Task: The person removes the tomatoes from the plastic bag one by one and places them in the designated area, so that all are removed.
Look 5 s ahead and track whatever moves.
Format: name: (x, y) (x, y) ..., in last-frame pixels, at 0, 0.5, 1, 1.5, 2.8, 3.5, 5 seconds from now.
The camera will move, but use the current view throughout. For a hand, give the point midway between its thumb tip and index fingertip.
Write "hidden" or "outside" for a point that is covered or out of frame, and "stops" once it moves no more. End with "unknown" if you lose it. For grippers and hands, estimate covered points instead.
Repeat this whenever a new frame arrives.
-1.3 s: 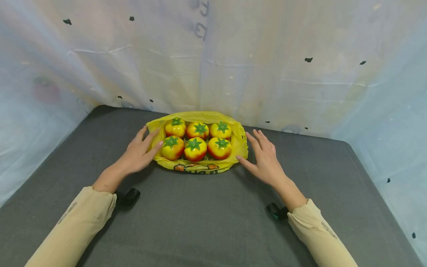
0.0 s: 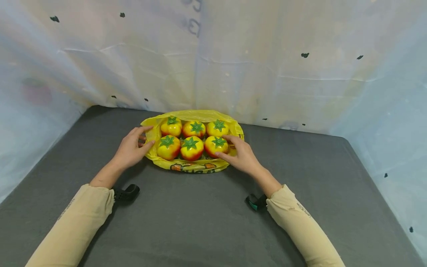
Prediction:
yellow-red tomato: (216, 147) (217, 147) (223, 141) (233, 135) (257, 129) (261, 133) (263, 130)
right hand: (217, 146) (217, 146) (224, 140) (234, 134) (258, 129) (263, 132) (228, 122)

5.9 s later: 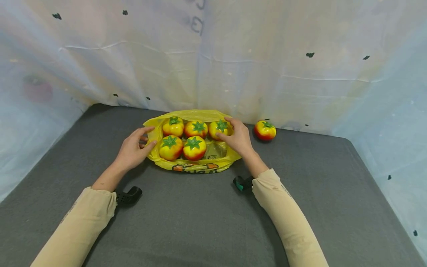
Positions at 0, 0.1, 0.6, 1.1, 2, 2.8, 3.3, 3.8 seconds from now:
yellow-red tomato: (220, 130) (220, 130) (220, 130) (222, 129) (237, 130) (254, 137) (267, 141) (277, 143)
right hand: (218, 125) (218, 126) (218, 128) (221, 127) (236, 129) (254, 137) (267, 141) (278, 144)

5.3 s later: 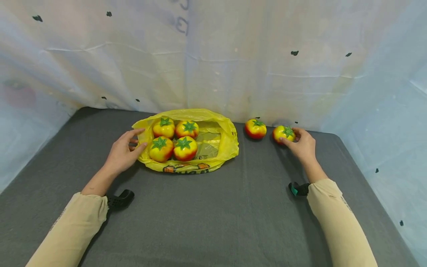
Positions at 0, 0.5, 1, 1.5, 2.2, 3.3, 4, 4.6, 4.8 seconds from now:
right hand: (285, 133) (284, 130) (284, 130) (271, 133) (259, 134) (243, 137) (232, 139) (218, 142) (213, 143)

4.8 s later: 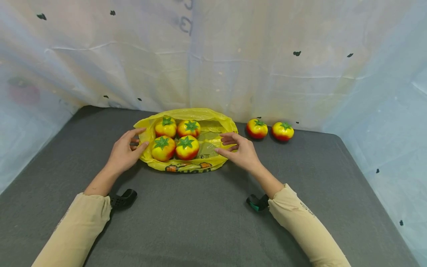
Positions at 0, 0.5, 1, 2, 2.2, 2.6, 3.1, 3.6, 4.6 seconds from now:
yellow-red tomato: (187, 148) (187, 148) (187, 148) (188, 148) (190, 147) (195, 146) (205, 147) (215, 149) (238, 147)
right hand: (215, 143) (204, 144) (194, 147) (187, 146) (189, 145) (194, 146) (205, 146) (217, 148) (239, 147)

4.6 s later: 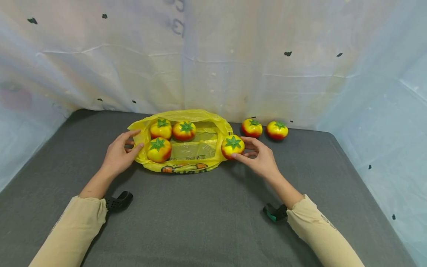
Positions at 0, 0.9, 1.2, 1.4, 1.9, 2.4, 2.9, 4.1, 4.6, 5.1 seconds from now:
yellow-red tomato: (233, 147) (254, 142) (262, 140) (268, 141) (280, 145) (288, 147) (295, 145) (302, 136) stops
right hand: (234, 146) (256, 141) (265, 140) (271, 140) (283, 144) (292, 145) (298, 142) (307, 134) stops

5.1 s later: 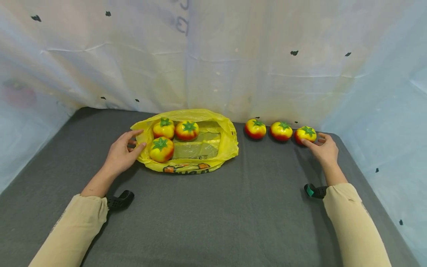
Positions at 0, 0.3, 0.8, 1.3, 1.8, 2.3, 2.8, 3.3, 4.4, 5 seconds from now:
right hand: (312, 135) (310, 134) (297, 131) (283, 130) (270, 132) (260, 131) (251, 132) (237, 130) (211, 130) (195, 129)

